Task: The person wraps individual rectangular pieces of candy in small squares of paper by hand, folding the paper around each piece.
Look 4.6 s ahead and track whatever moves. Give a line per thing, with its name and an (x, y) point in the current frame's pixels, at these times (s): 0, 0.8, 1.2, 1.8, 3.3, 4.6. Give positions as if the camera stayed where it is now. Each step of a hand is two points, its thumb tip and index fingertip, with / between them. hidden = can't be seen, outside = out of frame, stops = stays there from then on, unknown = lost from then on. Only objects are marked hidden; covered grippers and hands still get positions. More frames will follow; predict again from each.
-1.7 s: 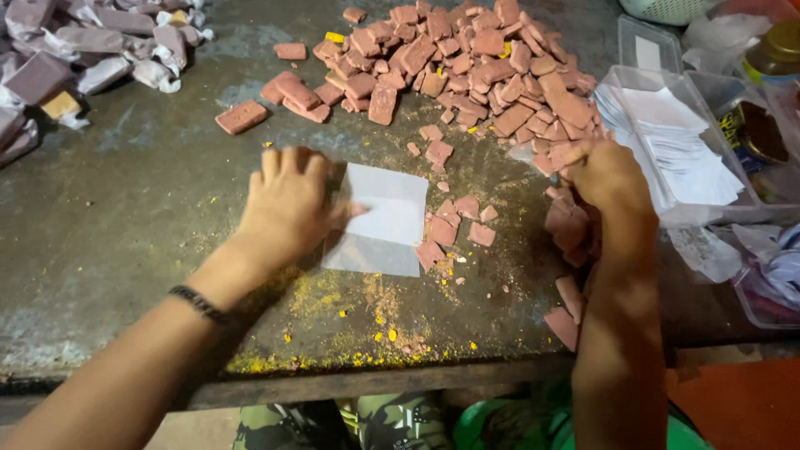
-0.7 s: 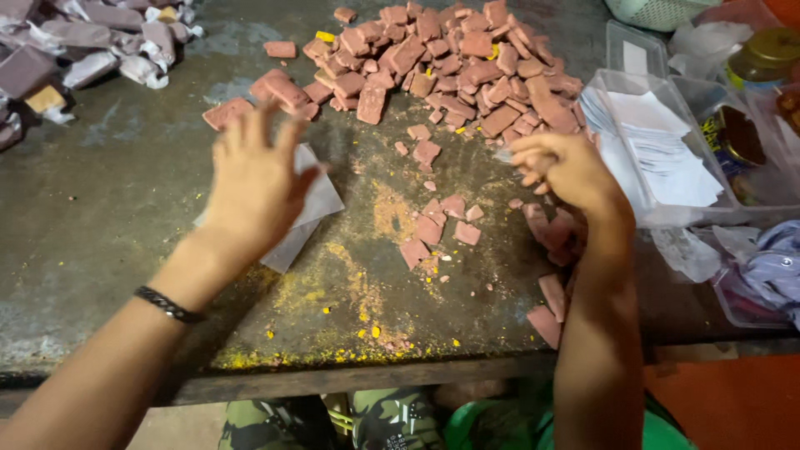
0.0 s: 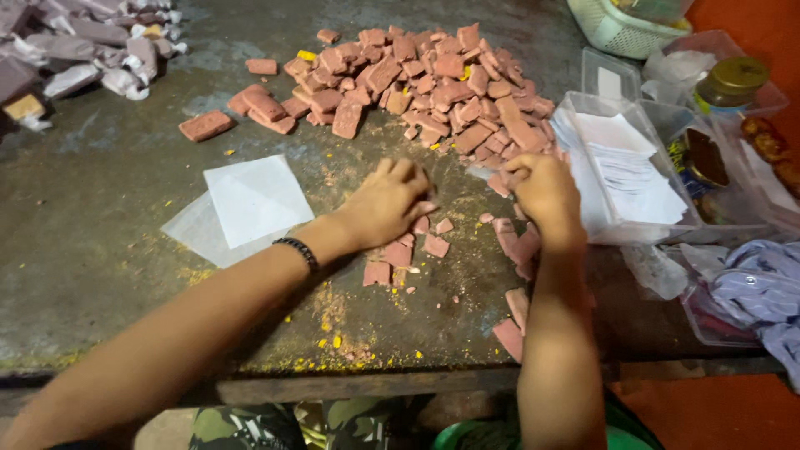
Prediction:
bunch of broken pink candy bits: (410, 238) (424, 241) (422, 241) (326, 185) (362, 234) (384, 263)
handful of pink candy fragments: hidden hidden hidden hidden (467, 232) (486, 152)
left hand: (434, 211)/(426, 196) (416, 271)/(413, 245) (417, 256)/(413, 240) (330, 140)/(340, 155) (347, 245)/(348, 239) (359, 267)/(372, 271)
right hand: (512, 182)/(503, 170) (502, 218)/(501, 193) (482, 199)/(477, 188) (441, 209)/(444, 199) (444, 214)/(437, 191) (486, 136)/(500, 150)

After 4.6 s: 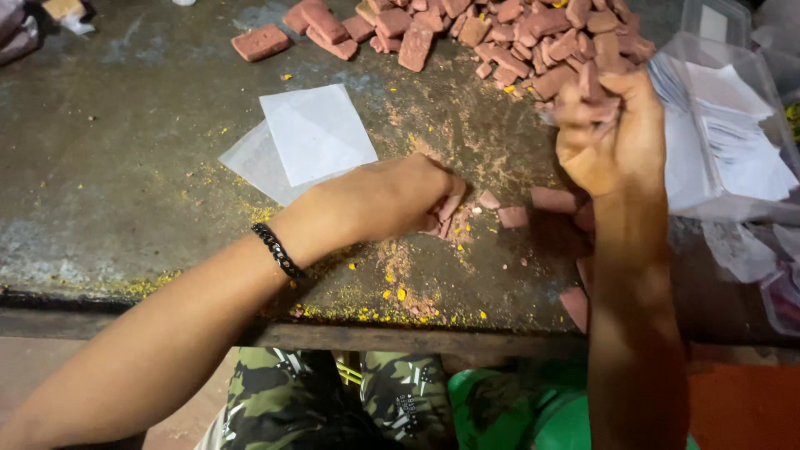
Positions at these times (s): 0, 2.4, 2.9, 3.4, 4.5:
few broken pink candy pieces: hidden (611, 233) (611, 233) (611, 233) (537, 203)
left hand: (424, 220)/(439, 226) outside unknown

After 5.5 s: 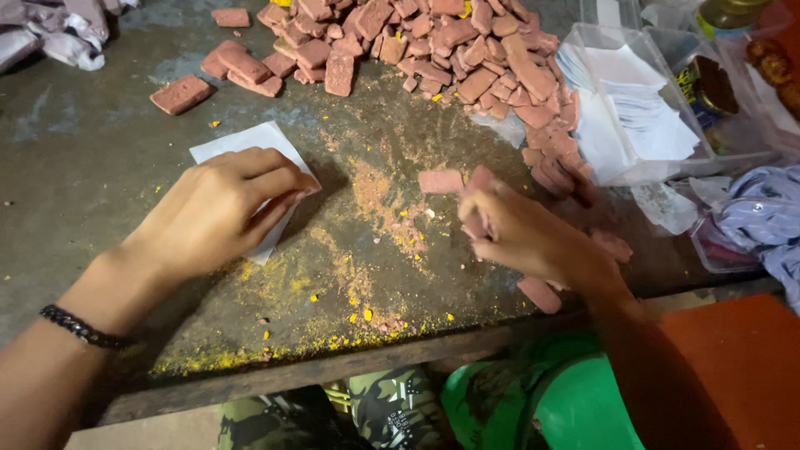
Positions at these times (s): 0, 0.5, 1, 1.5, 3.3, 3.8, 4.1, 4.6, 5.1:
few broken pink candy pieces: (476, 215) (384, 226) (684, 439) hidden hidden hidden hidden hidden hidden
small bunch of chipped pink candy pieces: hidden hidden hidden hidden (583, 143) (588, 145) (560, 146) (568, 138) (580, 104)
left hand: (292, 199)/(311, 190) (283, 193)/(301, 181) (267, 178)/(283, 159) (254, 170)/(268, 162) unknown
right hand: (483, 245)/(469, 227) (399, 243)/(389, 230) (681, 431)/(685, 376) (529, 184)/(541, 137) (575, 146)/(570, 145) (587, 146)/(575, 144) (546, 158)/(562, 154) (558, 146)/(573, 148) (582, 88)/(580, 85)

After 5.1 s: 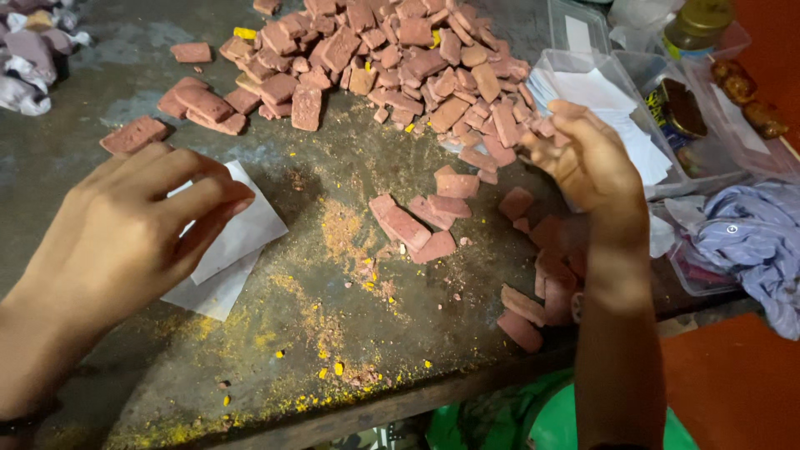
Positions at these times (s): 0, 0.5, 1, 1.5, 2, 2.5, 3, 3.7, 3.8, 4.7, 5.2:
white paper square (candy wrapper): (240, 222) (240, 222) (240, 222) (240, 222) (240, 222) (240, 222) (240, 222) (240, 222) (240, 222) (250, 153) (270, 166)
rectangular pink candy piece: (406, 226) (406, 226) (406, 226) (406, 226) (406, 226) (406, 226) (406, 226) (406, 226) (406, 226) (388, 178) (317, 162)
small bunch of chipped pink candy pieces: (548, 135) (463, 169) (451, 181) (442, 189) (550, 127) (502, 171) (522, 207) hidden hidden hidden hidden
left hand: (235, 201)/(234, 199) (233, 211)/(238, 203) (237, 216)/(240, 204) (235, 217)/(243, 205) (238, 218)/(242, 204) (232, 219)/(241, 207) (229, 212)/(237, 198) (200, 214)/(189, 173) (203, 218)/(198, 173) (227, 169)/(216, 166) (247, 164)/(249, 163)
right hand: (549, 119)/(547, 116) (467, 175)/(470, 173) (448, 187)/(449, 168) (446, 181)/(450, 182) (543, 120)/(540, 126) (478, 182)/(505, 178) (519, 222)/(511, 208) (724, 397)/(727, 413) (715, 448)/(726, 443) (400, 194)/(395, 156) (316, 173)/(316, 160)

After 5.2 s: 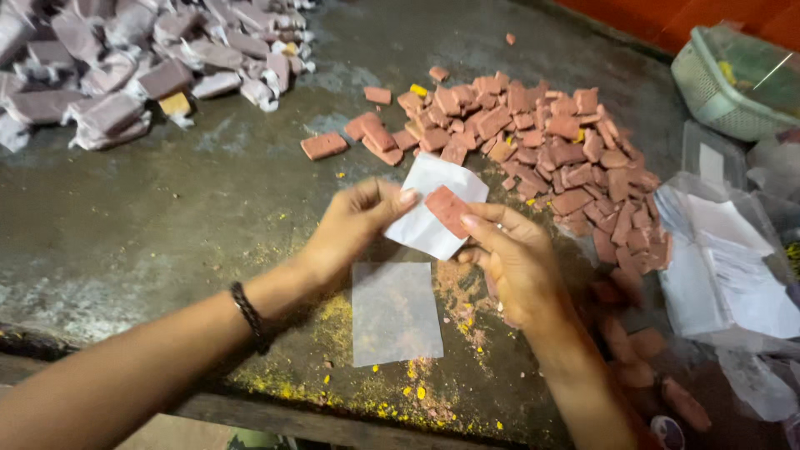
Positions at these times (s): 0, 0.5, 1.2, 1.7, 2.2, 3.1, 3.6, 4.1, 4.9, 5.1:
white paper square (candy wrapper): (435, 206) (446, 220) (441, 218) (434, 206) (439, 223) (459, 235) (456, 227) (462, 230) (486, 232) (475, 241)
rectangular pink candy piece: (450, 210) (451, 219) (461, 214) (457, 216) (450, 221) (444, 228) (442, 227) (444, 225) (484, 227) (486, 228)
left hand: (417, 199)/(410, 197) (415, 206)/(410, 173) (414, 204)/(412, 179) (400, 184)/(397, 193) (407, 205)/(409, 184) unknown
right hand: (464, 222)/(463, 211) (462, 221)/(456, 208) (472, 213)/(469, 201) (470, 221)/(466, 211) (468, 221)/(465, 211) (457, 229)/(458, 215) (462, 232)/(462, 219) (464, 229)/(466, 217) (511, 231)/(510, 217) (507, 228)/(507, 215)

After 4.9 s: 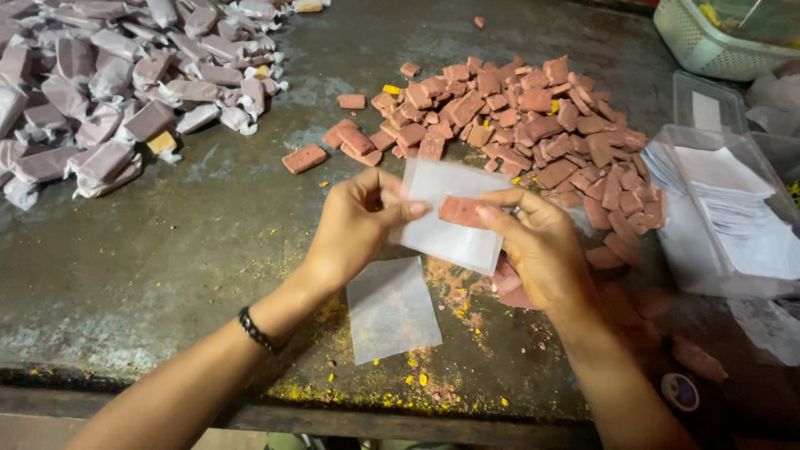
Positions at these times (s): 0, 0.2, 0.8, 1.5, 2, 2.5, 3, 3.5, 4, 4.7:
white paper square (candy wrapper): (455, 216) (448, 227) (466, 215) (441, 221) (444, 226) (445, 227) (432, 229) (446, 231) (448, 228) (454, 229)
thin white paper square: (431, 200) (429, 211) (417, 189) hidden hidden (430, 200) stops
rectangular pink candy piece: (466, 211) (466, 212) (473, 213) (442, 224) (443, 225) (448, 229) (435, 231) (446, 231) (448, 228) (454, 229)
left hand: (429, 208)/(411, 190) (420, 211)/(409, 209) (391, 190)/(395, 190) (433, 221)/(429, 211) (440, 229)/(429, 206) (441, 234)/(432, 229) (439, 235)/(429, 198) (443, 241)/(439, 222) (429, 219)/(424, 240) (434, 229)/(426, 245)
right hand: (484, 212)/(483, 198) (479, 210)/(479, 196) (481, 211)/(484, 202) (445, 225)/(454, 202) (452, 221)/(453, 217) (455, 228)/(448, 217) (449, 235)/(462, 194) (477, 222)/(471, 218) (481, 210)/(485, 216) (485, 205)/(503, 208)

